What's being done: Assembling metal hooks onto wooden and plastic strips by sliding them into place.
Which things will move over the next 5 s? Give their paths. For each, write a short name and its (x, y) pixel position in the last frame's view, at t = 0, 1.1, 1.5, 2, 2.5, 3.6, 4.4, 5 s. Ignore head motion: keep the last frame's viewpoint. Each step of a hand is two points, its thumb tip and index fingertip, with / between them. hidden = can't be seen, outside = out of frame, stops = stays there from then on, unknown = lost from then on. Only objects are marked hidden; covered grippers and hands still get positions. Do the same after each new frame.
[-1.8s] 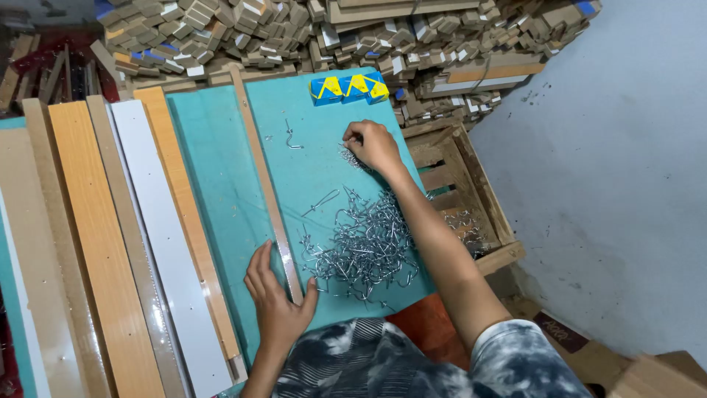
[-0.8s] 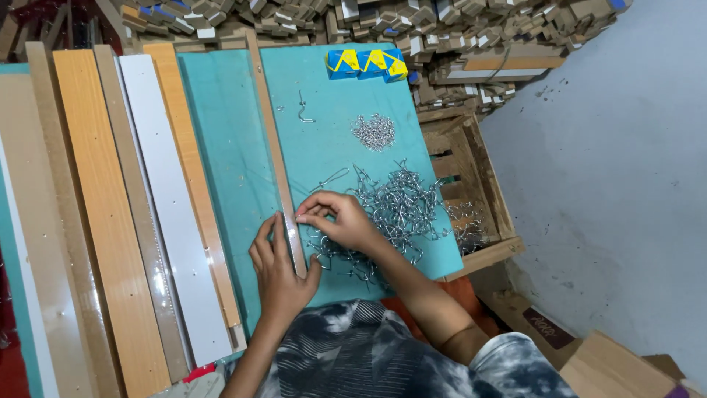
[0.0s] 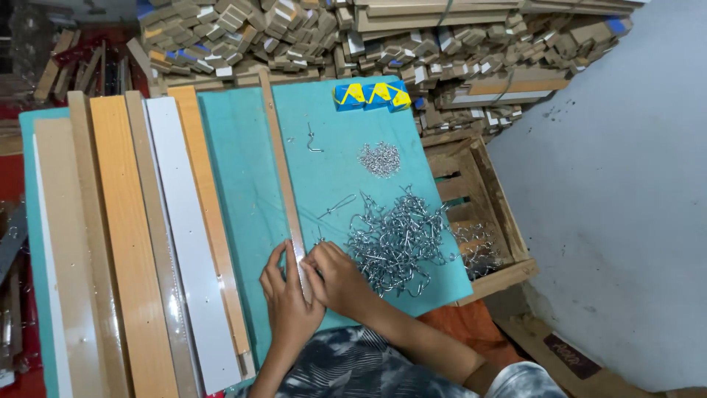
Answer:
right hand: (304, 264)/(311, 271) (304, 265)/(311, 269) (306, 268)/(298, 258) (301, 268)/(310, 270) (305, 267)/(300, 265) (300, 268)/(308, 267) (299, 263)/(313, 265) (299, 269)/(309, 258)

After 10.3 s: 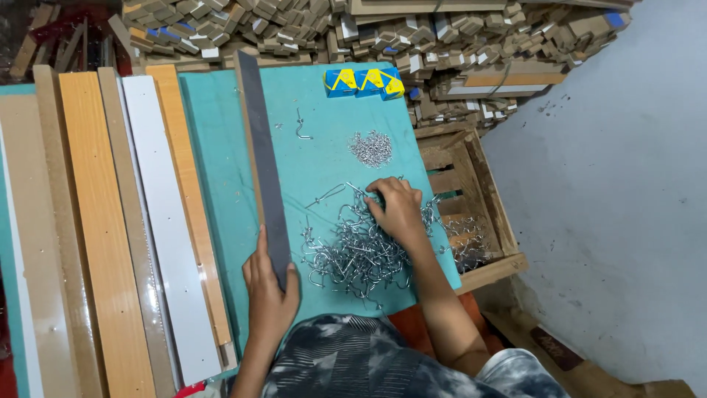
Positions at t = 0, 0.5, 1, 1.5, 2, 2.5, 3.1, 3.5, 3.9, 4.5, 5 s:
metal hook: (360, 191) (355, 187) (283, 170) (278, 169) (279, 169) (264, 170) (270, 167) stops
metal hook: hidden hidden hidden hidden hidden hidden (350, 204) (332, 205) (295, 231) (295, 230) (270, 226)
right hand: (366, 200)/(369, 192) (359, 191)/(362, 188) (289, 171)/(286, 167) (284, 167)/(283, 166) (285, 167)/(282, 166) (268, 172)/(268, 171) (350, 214)/(357, 202) (337, 206)/(333, 204) (302, 234)/(300, 231) (304, 232)/(301, 232) (283, 226)/(281, 229)

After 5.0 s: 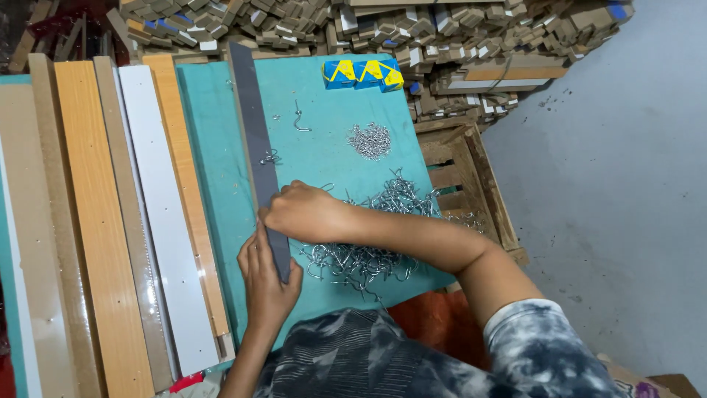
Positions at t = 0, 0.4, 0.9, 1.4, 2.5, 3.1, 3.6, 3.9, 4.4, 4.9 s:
metal hook: (270, 158) (268, 160) (270, 155) (271, 154) (272, 151) (272, 151) (277, 151) (276, 152) (276, 167) (278, 173)
metal hook: (268, 217) (272, 218) (284, 212) (281, 212) (286, 209) (284, 210) (282, 209) (282, 212) (281, 230) (287, 235)
metal hook: hidden hidden (304, 231) (295, 226) (301, 267) (302, 263) (277, 259) (282, 267) (289, 281) (298, 289)
left hand: (290, 261)/(260, 222) (291, 261)/(257, 221) (291, 259)/(258, 220) (276, 255)/(258, 219) (270, 254)/(260, 219) (272, 255)/(261, 219) (263, 256)/(257, 220) (265, 252)/(254, 223) (269, 260)/(255, 231) (297, 250)/(258, 220)
right hand: (282, 217)/(280, 220) (281, 216)/(289, 226) (302, 228)/(312, 226) (294, 224)/(300, 226) (308, 268)/(309, 267) (308, 262)/(309, 262) (285, 262)/(287, 269) (281, 266)/(273, 258) (290, 243)/(303, 224) (314, 189)/(320, 186)

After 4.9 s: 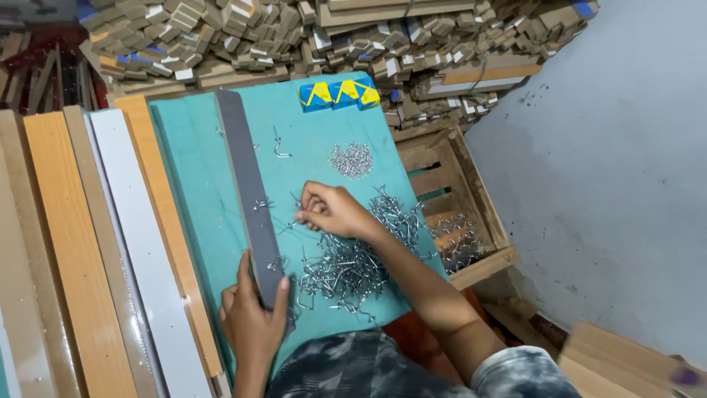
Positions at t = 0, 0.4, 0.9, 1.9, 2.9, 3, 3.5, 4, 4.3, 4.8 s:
metal hook: (299, 206) (257, 159) (257, 152) (239, 151) stops
metal hook: (278, 145) hidden hidden hidden (275, 140) (268, 139) (233, 107) (232, 110) (231, 110) (220, 101)
left hand: (286, 280)/(246, 252) (279, 284)/(246, 252) (276, 284)/(243, 254) (272, 280)/(244, 253) (268, 287)/(241, 257) stops
right hand: (299, 216)/(305, 213) (266, 166)/(267, 163) (265, 153)/(262, 151) (249, 143)/(250, 146) (275, 145)/(277, 140) (272, 144)/(273, 140) (236, 105)/(231, 104) (235, 105)/(235, 106) (235, 107)/(238, 109) (243, 101)/(233, 106)

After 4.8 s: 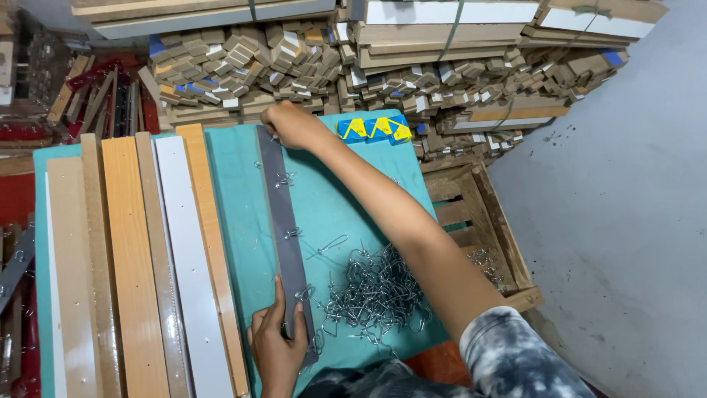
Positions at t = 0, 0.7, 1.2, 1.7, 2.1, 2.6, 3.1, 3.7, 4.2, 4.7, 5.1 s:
grey-faced wooden strip: (284, 237) (283, 232) (361, 233) (508, 278) (537, 266) (505, 215) (476, 229) (454, 237) (454, 241) (457, 241) (482, 238)
metal hook: (292, 233) (285, 229) (368, 233) (519, 282) (558, 264) (511, 214) (482, 230) (456, 239) (458, 244) (457, 242) hidden
metal hook: (304, 293) (298, 291) (347, 305) (462, 320) (515, 282) (494, 222) (467, 232) (441, 241) hidden hidden hidden
metal hook: (317, 342) (312, 345) (329, 369) (407, 349) (467, 300) hidden hidden hidden hidden hidden hidden
metal hook: (285, 179) (273, 174) (390, 166) (572, 255) (592, 251) (525, 211) (496, 230) (473, 236) (475, 240) (475, 239) hidden
metal hook: (270, 130) (266, 129) (410, 113) (623, 233) (620, 242) (536, 209) (507, 230) (488, 234) (491, 238) (492, 237) hidden
left hand: (300, 308)/(277, 278) (297, 307)/(273, 279) (311, 320)/(306, 281) (432, 354)/(425, 299) (533, 301)/(502, 253) (496, 227)/(475, 216) (466, 230)/(454, 224) (425, 247)/(422, 236) (433, 254)/(426, 246) (437, 234)/(422, 240) (468, 233)/(440, 236)
right hand: (289, 131)/(280, 136) (290, 143)/(292, 150) (395, 157)/(386, 161) (582, 246)/(567, 259) (595, 244)/(559, 249) (483, 244)/(477, 244) (452, 269)/(449, 259) (445, 248)/(451, 246) (447, 266)/(442, 261) (444, 265)/(441, 257) (459, 261)/(457, 253)

